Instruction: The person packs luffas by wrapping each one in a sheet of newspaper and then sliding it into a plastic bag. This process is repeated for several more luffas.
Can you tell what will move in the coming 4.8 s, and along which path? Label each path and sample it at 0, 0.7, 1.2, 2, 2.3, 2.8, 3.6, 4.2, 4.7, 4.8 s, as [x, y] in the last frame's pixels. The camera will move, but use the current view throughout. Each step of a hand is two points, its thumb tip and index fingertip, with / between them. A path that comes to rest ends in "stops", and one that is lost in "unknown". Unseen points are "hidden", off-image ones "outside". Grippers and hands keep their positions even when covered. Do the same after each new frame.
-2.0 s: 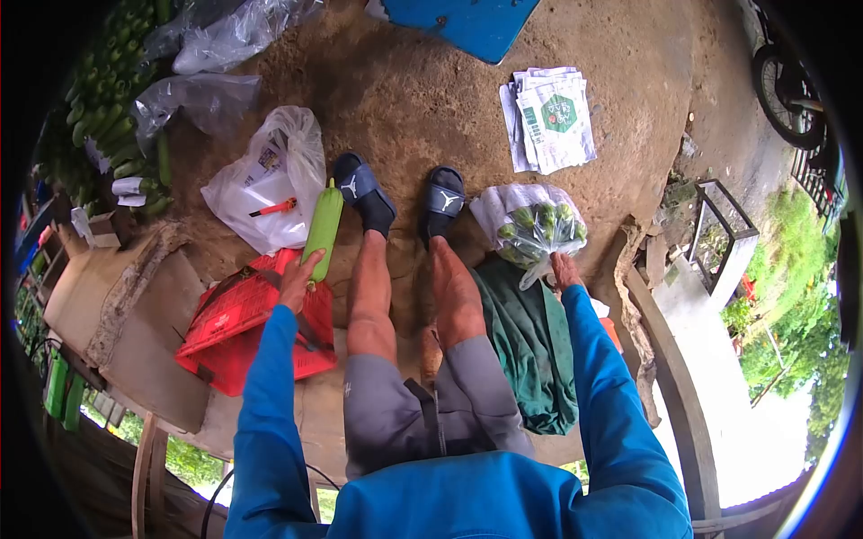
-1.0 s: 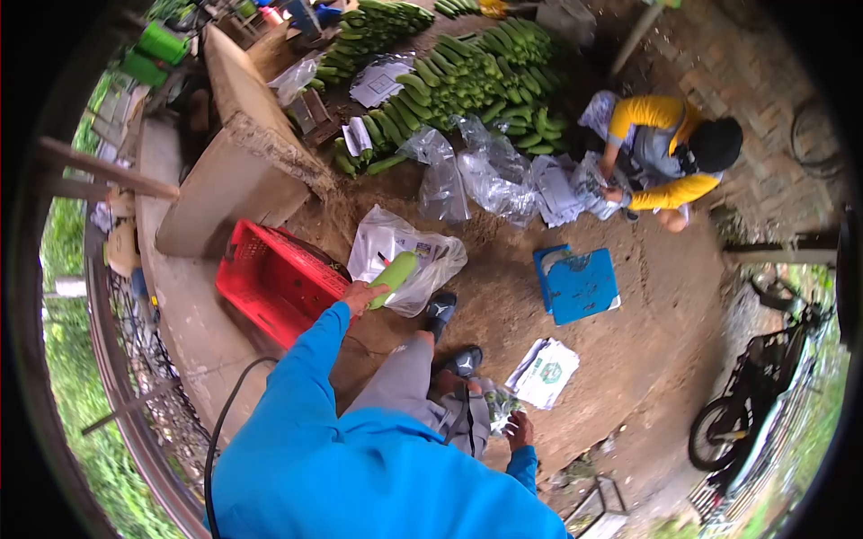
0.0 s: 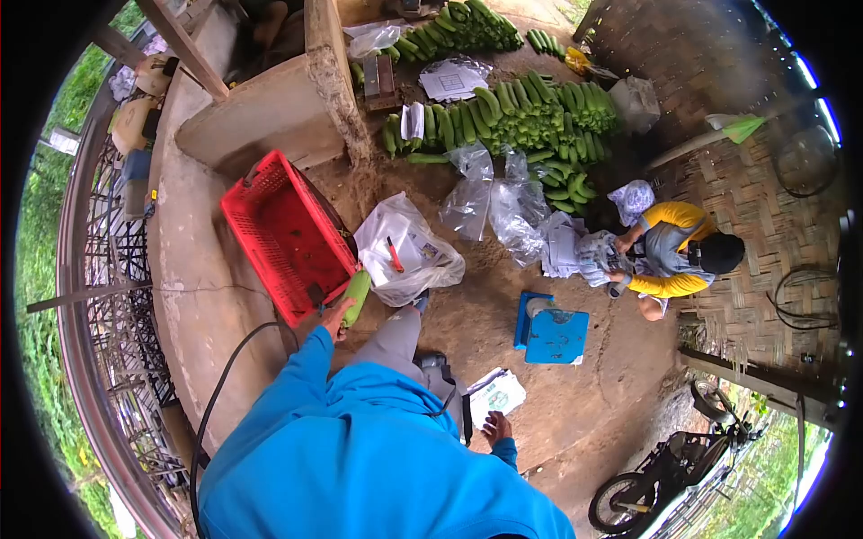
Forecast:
pale green luffa: [355, 298] [348, 229] [313, 140] [359, 22] [371, 18] [394, 12] [408, 35] stops
left hand: [352, 298]/[349, 310] [344, 228]/[346, 243] [315, 138]/[319, 153] [356, 19]/[360, 30] [370, 14]/[372, 25] [392, 9]/[395, 18] [413, 32]/[413, 41] [384, 32]/[378, 37] [375, 30]/[374, 33] [370, 25]/[370, 27]
right hand: [495, 406]/[489, 410] [526, 285]/[523, 290] [513, 242]/[509, 250] [525, 139]/[520, 147] [512, 140]/[512, 144] [483, 14]/[480, 21] [473, 35]/[473, 37] [464, 36]/[465, 35] stops

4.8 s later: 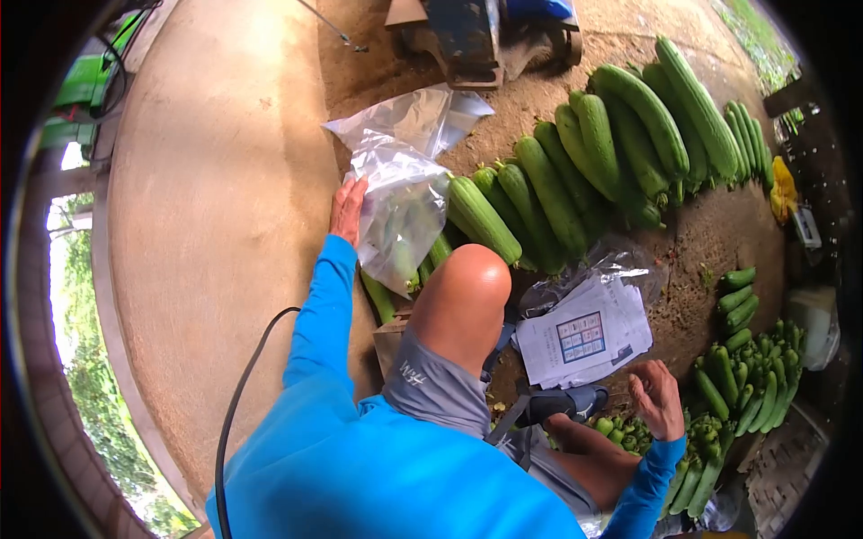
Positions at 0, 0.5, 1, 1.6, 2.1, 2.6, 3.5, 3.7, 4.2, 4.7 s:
clear plastic bag: [399, 213] [351, 220] [327, 175] [301, 126] hidden [622, 243] [515, 266] [505, 261] [520, 316] [580, 341]
clear plastic bag: hidden hidden hidden [436, 216] [485, 216] [570, 215] stops
left hand: [358, 189]/[366, 177] [268, 162]/[282, 140] [228, 91]/[249, 71] unknown
right hand: [634, 378]/[638, 371] [617, 363]/[616, 358] [519, 296]/[516, 279] [472, 238]/[474, 236] [494, 256]/[512, 222] [628, 388]/[615, 369] [606, 458]/[597, 436] [595, 449]/[584, 433] [620, 416]/[585, 405] [678, 456]/[675, 457]

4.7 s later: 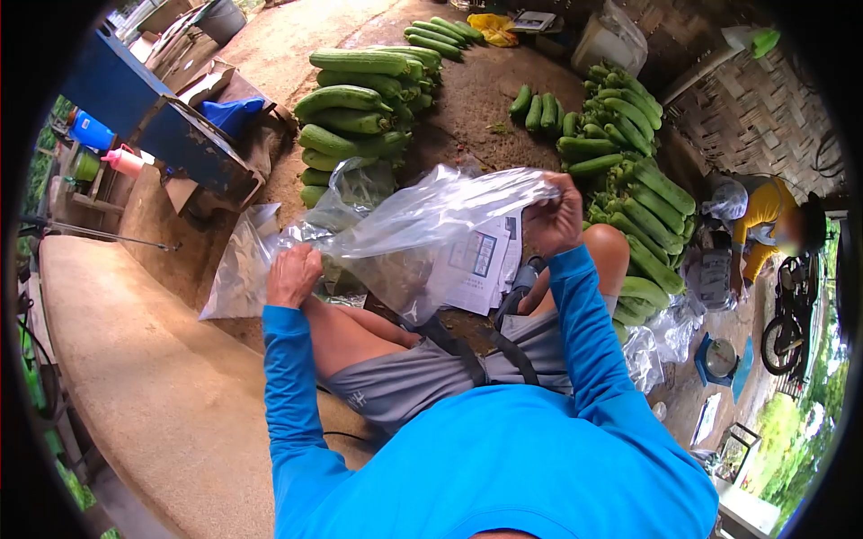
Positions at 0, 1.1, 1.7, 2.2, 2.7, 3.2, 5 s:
clear plastic bag: [418, 226] [412, 257] [475, 257] [490, 277] [486, 289] [444, 305] [426, 125]
left hand: [313, 250]/[307, 257] [403, 213]/[403, 204] [394, 251]/[393, 246] [377, 263]/[376, 261] [434, 285]/[446, 301] [339, 239]/[346, 238] [381, 206]/[377, 187]
right hand: [548, 174]/[544, 176] [426, 247]/[430, 239] [538, 184]/[538, 184] [599, 265]/[591, 245] [589, 271]/[587, 255] [550, 338]/[533, 341] [506, 222]/[494, 185]

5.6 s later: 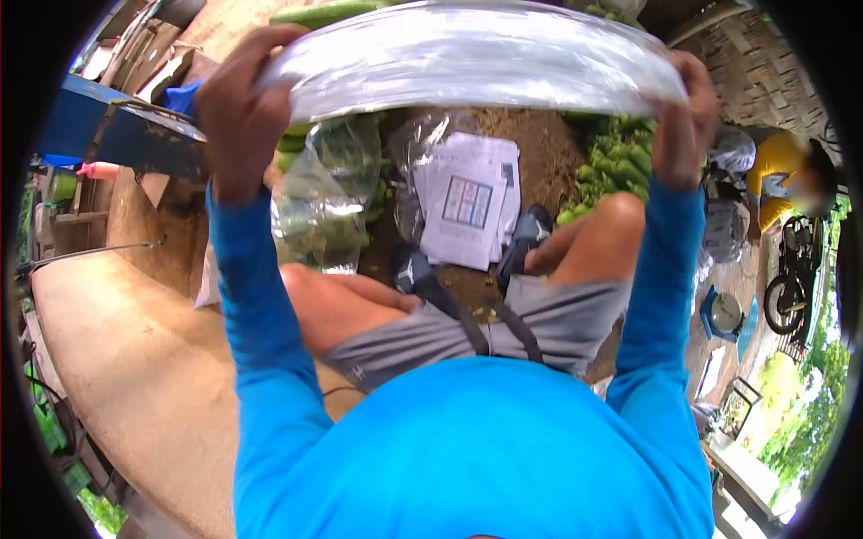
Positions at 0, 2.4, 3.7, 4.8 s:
clear plastic bag: [465, 61] [498, 95] stops
paper-wrapped luffa: hidden [589, 329] [550, 343] [493, 105]
left hand: [335, 81]/[339, 55] [417, 83]/[422, 88] [442, 193]/[442, 197] [467, 118]/[485, 97]
right hand: [624, 76]/[619, 74] [528, 118]/[531, 129] [577, 341]/[550, 352] [556, 101]/[552, 128]

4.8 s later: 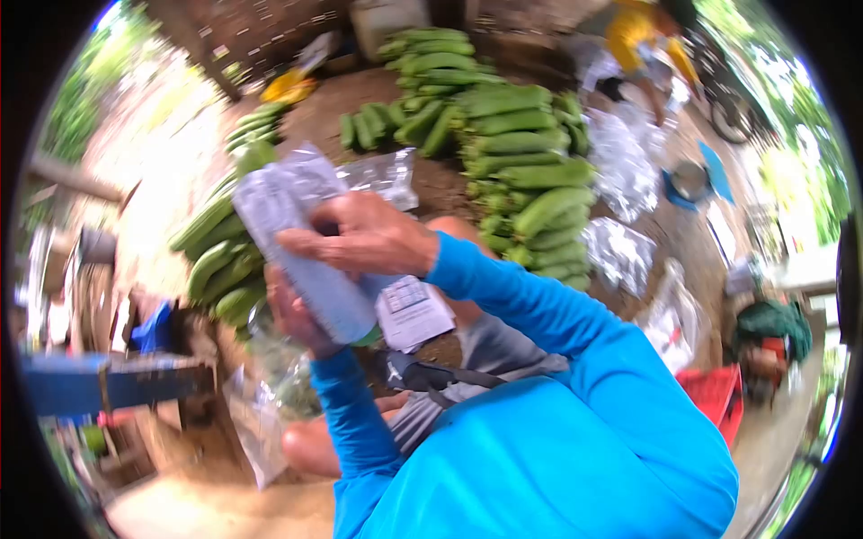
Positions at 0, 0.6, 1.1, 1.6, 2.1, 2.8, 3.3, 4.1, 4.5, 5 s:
clear plastic bag: [378, 178] [378, 178] [378, 178] [378, 178] [355, 189] [347, 180] [342, 192] [355, 190] [355, 191] [356, 197]
paper-wrapped luffa: [303, 249] [292, 244] [321, 245] [372, 254] [354, 250] [340, 208] [342, 211] [323, 218] [320, 220] [325, 227]
left hand: [288, 280]/[295, 248] [295, 259]/[305, 239] [268, 262]/[308, 230] [355, 266]/[359, 269] [338, 259]/[345, 262] [327, 216]/[340, 215] [330, 217]/[341, 217] [314, 226]/[328, 224] [311, 229]/[328, 230] [327, 257]/[315, 249]
right hand: [296, 245]/[332, 244] [313, 263]/[318, 226] [365, 237]/[333, 226] [374, 239]/[372, 249] [370, 201]/[366, 194] [371, 190]/[372, 170] [377, 180]/[383, 176] [399, 179]/[401, 180] [404, 181]/[409, 188] [384, 218]/[403, 219]

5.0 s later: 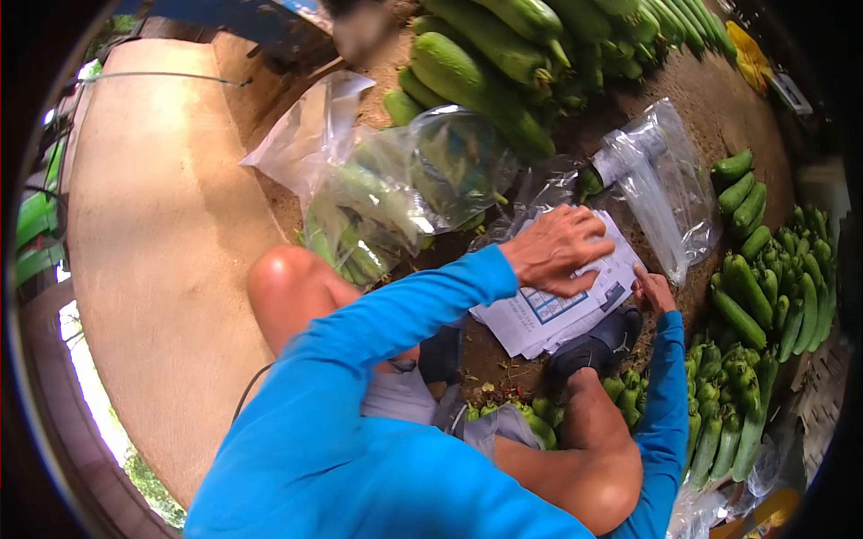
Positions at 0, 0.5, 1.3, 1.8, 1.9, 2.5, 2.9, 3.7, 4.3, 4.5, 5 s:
pale green luffa: hidden hidden [389, 205] [400, 211] [408, 223] [451, 268] [377, 225] [364, 231] stops
clear plastic bag: [405, 182] [395, 188] [318, 239] [318, 239] [318, 239] [318, 239] [318, 239] hidden hidden hidden hidden
paper sheet with a printed grid: [550, 299] [550, 299] [550, 299] [558, 269] [559, 272] [565, 273] [568, 276] [556, 280] [552, 286] [553, 288] [552, 295]
left hand: [592, 244]/[601, 214] [357, 147]/[357, 134] [360, 215]/[387, 181] [366, 220]/[381, 183] [374, 233]/[385, 194] [414, 271]/[433, 231] [353, 217]/[376, 188] [492, 292]/[501, 284] [496, 291]/[503, 284] [508, 298]/[513, 288] [511, 294]/[512, 308]
right hand: [643, 259]/[642, 285] [542, 276]/[563, 266] [506, 321]/[535, 283] [511, 319]/[519, 312] [511, 321]/[516, 315] [514, 328]/[519, 310] [516, 312]/[522, 308] [531, 322]/[533, 314] [517, 322]/[527, 325] [514, 318]/[522, 323] [508, 307]/[523, 317]

